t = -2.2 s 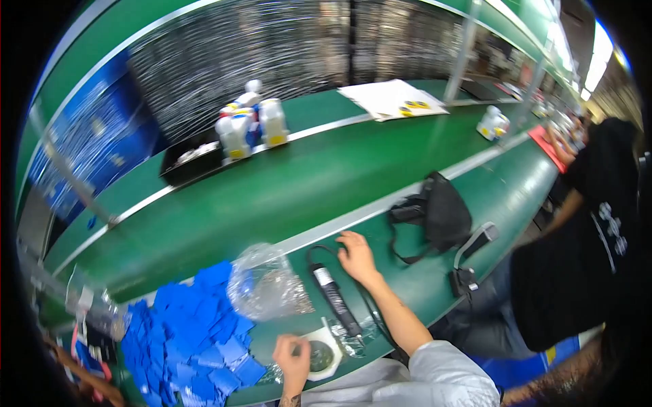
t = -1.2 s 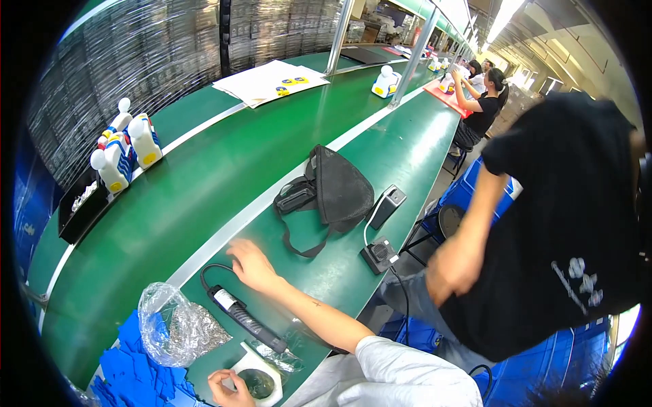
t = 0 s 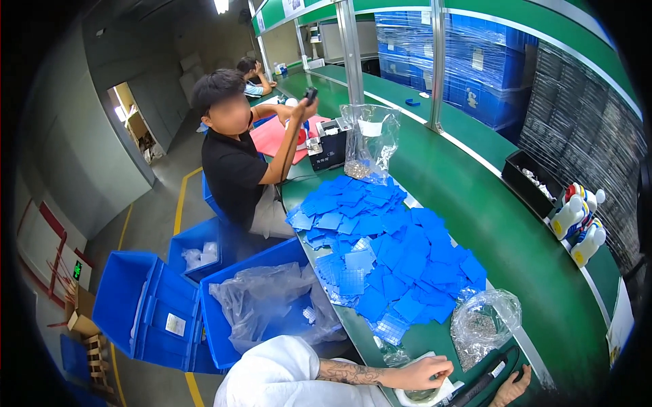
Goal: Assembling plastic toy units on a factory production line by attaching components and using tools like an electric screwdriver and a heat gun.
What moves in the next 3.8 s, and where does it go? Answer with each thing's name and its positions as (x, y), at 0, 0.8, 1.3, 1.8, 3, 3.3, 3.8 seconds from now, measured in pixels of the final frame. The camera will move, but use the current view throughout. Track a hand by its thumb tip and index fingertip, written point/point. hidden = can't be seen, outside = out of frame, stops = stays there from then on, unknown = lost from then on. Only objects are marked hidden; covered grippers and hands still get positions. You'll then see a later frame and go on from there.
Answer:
left hand: (440, 379)/(444, 375) (445, 369)/(449, 366) (438, 354)/(440, 350) (442, 366)/(449, 360) (444, 374)/(447, 370) stops
right hand: (517, 373)/(524, 367) (514, 373)/(522, 367) (508, 378)/(517, 371) (503, 384)/(514, 374) (528, 369)/(530, 364) (528, 369)/(530, 364) unknown

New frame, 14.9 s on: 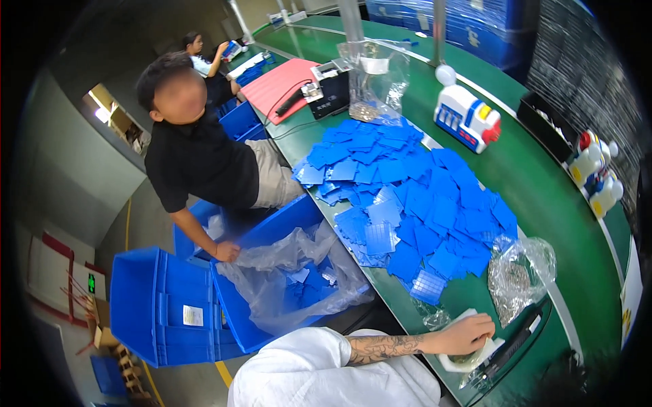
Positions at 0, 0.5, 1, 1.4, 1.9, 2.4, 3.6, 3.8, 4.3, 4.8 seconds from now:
left hand: (482, 339)/(482, 339) (485, 336)/(488, 335) (478, 338)/(483, 335) (476, 335)/(480, 333) (472, 336)/(477, 336) (426, 338)/(418, 341) (420, 326)/(415, 330) (420, 326)/(414, 330) (416, 324)/(410, 328) (409, 319)/(403, 323)

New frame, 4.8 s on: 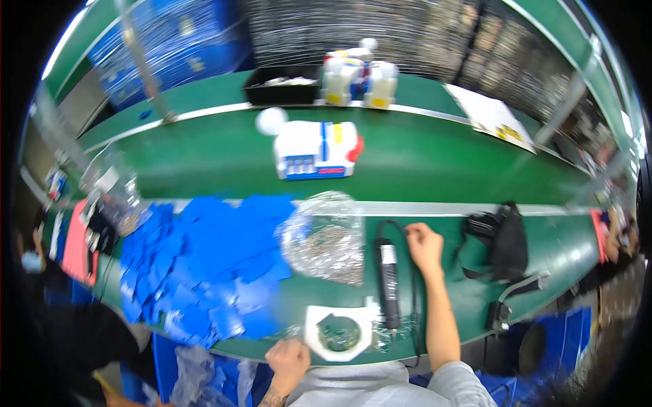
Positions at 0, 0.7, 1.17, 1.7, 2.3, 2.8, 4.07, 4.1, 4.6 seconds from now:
white and blue plastic toy with red nose: (317, 150) (317, 150) (317, 150) (317, 150) (387, 155) (407, 157) (364, 312) (363, 311) (370, 329)
left hand: (298, 346)/(296, 353) (274, 335)/(269, 340) (277, 336)/(277, 344) (281, 338)/(278, 344) (305, 340)/(302, 347) (309, 336)/(306, 343) (304, 320)/(308, 309) (308, 319)/(308, 309) (343, 335)/(317, 318)
right hand: (412, 231)/(410, 228) (404, 232)/(403, 230) (404, 232)/(403, 229) (407, 221)/(404, 216) (379, 167)/(384, 125) (403, 175)/(401, 139) (387, 326)/(389, 281) (394, 317)/(388, 276) (372, 316)/(371, 295)

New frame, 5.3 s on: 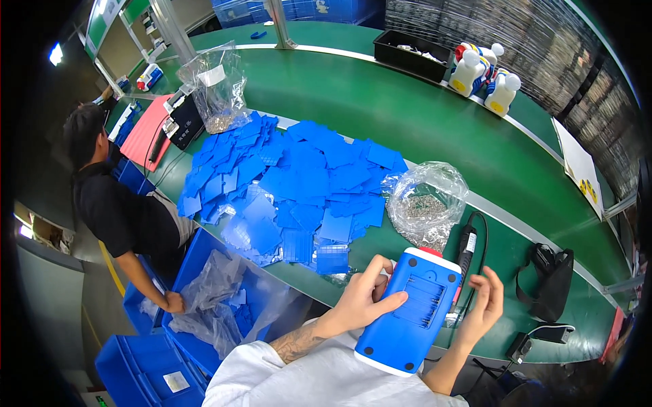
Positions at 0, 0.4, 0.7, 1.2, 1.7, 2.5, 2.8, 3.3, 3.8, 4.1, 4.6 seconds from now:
white and blue plastic toy with red nose: (410, 311) (416, 317) (413, 317) (416, 319) (404, 317) (399, 319) (399, 319) (396, 319) (395, 317) (400, 314) (416, 309)
blue plastic battery cover: (332, 258) (332, 258) (333, 262) (340, 263) (389, 290) (419, 317) (417, 318) (406, 313) (404, 305) (411, 304) (431, 297)
left hand: (405, 294)/(392, 274) (358, 275)/(357, 261) (321, 284)/(335, 264) (321, 275)/(332, 257) (378, 278)/(398, 264) (430, 313)/(448, 302) (430, 312)/(450, 302) (422, 307)/(441, 271) (420, 259)/(426, 241) (404, 205)/(408, 200) (409, 206)/(409, 202)
right hand: (481, 285)/(481, 269) (461, 293)/(450, 273) (465, 294)/(449, 275) (469, 296)/(451, 276) (461, 293)/(446, 272) (459, 293)/(445, 273) (460, 293)/(446, 273) (458, 295)/(446, 273) (441, 294)/(445, 268) (447, 291)/(445, 270) (484, 245)/(493, 243)

